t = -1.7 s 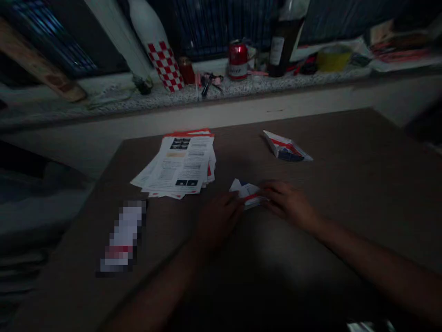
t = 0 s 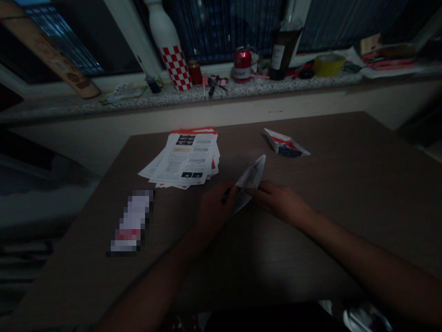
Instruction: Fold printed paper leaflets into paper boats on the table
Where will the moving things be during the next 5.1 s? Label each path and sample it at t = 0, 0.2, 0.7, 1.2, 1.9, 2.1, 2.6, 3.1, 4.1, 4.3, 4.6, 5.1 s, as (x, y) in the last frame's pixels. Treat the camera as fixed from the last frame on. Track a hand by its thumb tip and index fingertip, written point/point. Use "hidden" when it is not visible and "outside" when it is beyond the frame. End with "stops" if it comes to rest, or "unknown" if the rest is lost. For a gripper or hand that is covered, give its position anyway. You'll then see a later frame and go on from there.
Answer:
partly folded printed paper leaflet: (249, 184) (248, 186) (246, 191) (246, 191) (248, 189) (250, 192) (250, 194) stops
left hand: (235, 188)/(237, 187) (234, 190)/(238, 183) (233, 196)/(243, 191) (227, 191)/(233, 188) (229, 193)/(238, 187) (230, 191)/(235, 186) (231, 192)/(237, 186) (232, 196)/(240, 189) (243, 198)/(246, 185) (243, 198)/(248, 183) (243, 198)/(248, 184) (245, 212)/(251, 203)
right hand: (256, 200)/(245, 193) (255, 200)/(245, 195) (257, 200)/(250, 196) (262, 195)/(257, 191) (266, 190)/(257, 185) (267, 191)/(258, 185) (269, 191)/(264, 188) (270, 190)/(260, 184) (270, 197)/(256, 195) stops

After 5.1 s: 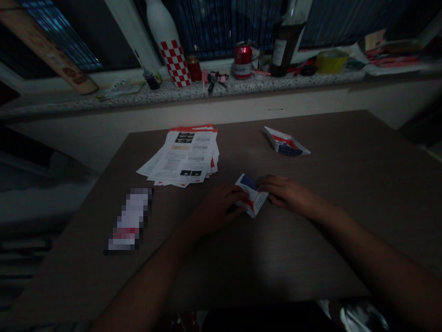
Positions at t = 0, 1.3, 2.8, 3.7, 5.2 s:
left hand: (244, 210)/(250, 202) (245, 211)/(250, 205) (244, 211)/(246, 204) (244, 213)/(252, 205) (237, 197)/(243, 191)
right hand: (270, 196)/(256, 193) (259, 201)/(256, 198) (250, 204)/(253, 199) (260, 199)/(256, 196) (269, 195)/(261, 189)

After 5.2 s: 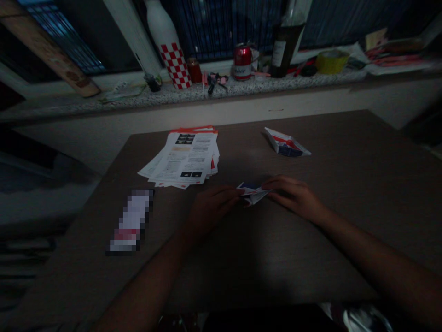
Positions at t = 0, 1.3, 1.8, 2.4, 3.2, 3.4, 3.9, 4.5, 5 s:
partly folded printed paper leaflet: (252, 193) (253, 205) (253, 206) (249, 211) (248, 211) (248, 211) (248, 211) (249, 213) (254, 206)
left hand: (237, 199)/(244, 192) (241, 200)/(242, 190) (244, 198)/(244, 190) (247, 197)/(240, 192) (240, 193)/(239, 191) (239, 190)/(239, 190) (239, 189)/(240, 189) (244, 199)/(245, 192) (250, 211)/(254, 193)
right hand: (269, 196)/(261, 190) (259, 199)/(254, 190) (258, 197)/(252, 188) (255, 202)/(246, 192) (256, 203)/(244, 187) (256, 204)/(242, 187) (255, 206)/(243, 195) (256, 206)/(244, 197) (263, 197)/(253, 187)

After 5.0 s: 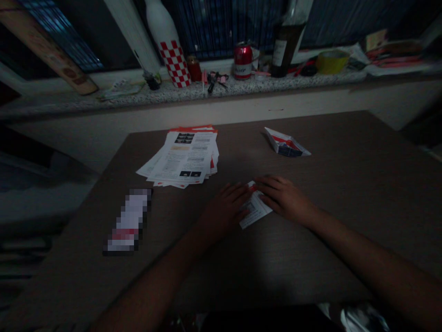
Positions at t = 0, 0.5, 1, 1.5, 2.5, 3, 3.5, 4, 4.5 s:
partly folded printed paper leaflet: (253, 206) (254, 197) (253, 196) (253, 196) (252, 197) (252, 197) (251, 197) (249, 192) (245, 187)
left hand: (249, 211)/(253, 193) (249, 208)/(255, 191) (246, 207)/(251, 189) (246, 208)/(253, 190) (249, 211)/(246, 188) (247, 209)/(246, 188) (246, 209)/(246, 188) (238, 202)/(245, 189) (239, 202)/(242, 189)
right hand: (262, 197)/(252, 187) (262, 195)/(253, 182) (263, 202)/(253, 182) (262, 201)/(253, 181) (257, 204)/(249, 181) (257, 205)/(250, 181) (258, 206)/(251, 181) (261, 199)/(253, 181) (264, 198)/(257, 189)

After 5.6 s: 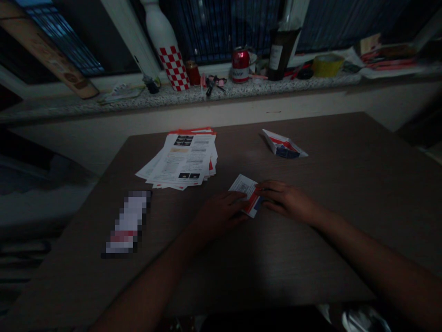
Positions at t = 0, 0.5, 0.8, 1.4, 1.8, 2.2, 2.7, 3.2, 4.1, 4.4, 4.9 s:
partly folded printed paper leaflet: (246, 196) (246, 195) (247, 198) (252, 200) (253, 200) (252, 199) (251, 199) (253, 203) (250, 215) (250, 214) (251, 210)
left hand: (246, 218)/(250, 205) (245, 206)/(249, 202) (244, 202)/(246, 201) (238, 204)/(237, 201) (236, 197)/(234, 198) (236, 193)/(234, 194) (236, 191)/(234, 193) (237, 194)/(237, 192) (243, 200)/(243, 196) (243, 200)/(244, 194) (240, 198)/(240, 190)
right hand: (265, 203)/(252, 195) (263, 207)/(252, 197) (262, 204)/(253, 203) (266, 196)/(264, 198) (262, 191)/(262, 192) (259, 185)/(260, 187) (251, 185)/(248, 178) (252, 190)/(253, 180) (253, 195)/(253, 196) (253, 195)/(254, 197) (258, 191)/(258, 193)

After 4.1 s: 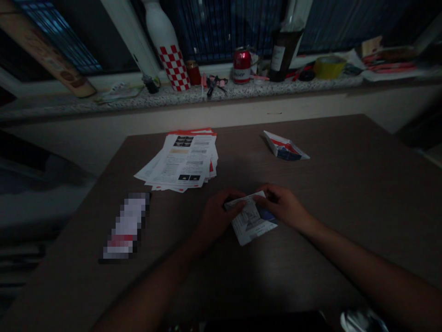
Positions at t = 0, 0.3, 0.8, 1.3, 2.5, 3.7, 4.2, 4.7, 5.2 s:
partly folded printed paper leaflet: (251, 218) (251, 217) (252, 213) (253, 210) (255, 207) (256, 206) (254, 209) (252, 210) (250, 210)
left hand: (244, 203)/(244, 198) (244, 202)/(244, 196) (241, 200)/(241, 192) (238, 194)/(236, 192) stops
right hand: (254, 197)/(254, 199) (254, 198)/(254, 199) (259, 193)/(259, 195) (260, 191)/(261, 194) (262, 190)/(263, 191) (261, 190)/(264, 191) (260, 191)/(261, 193) (259, 192)/(260, 194) (259, 191)/(257, 189)

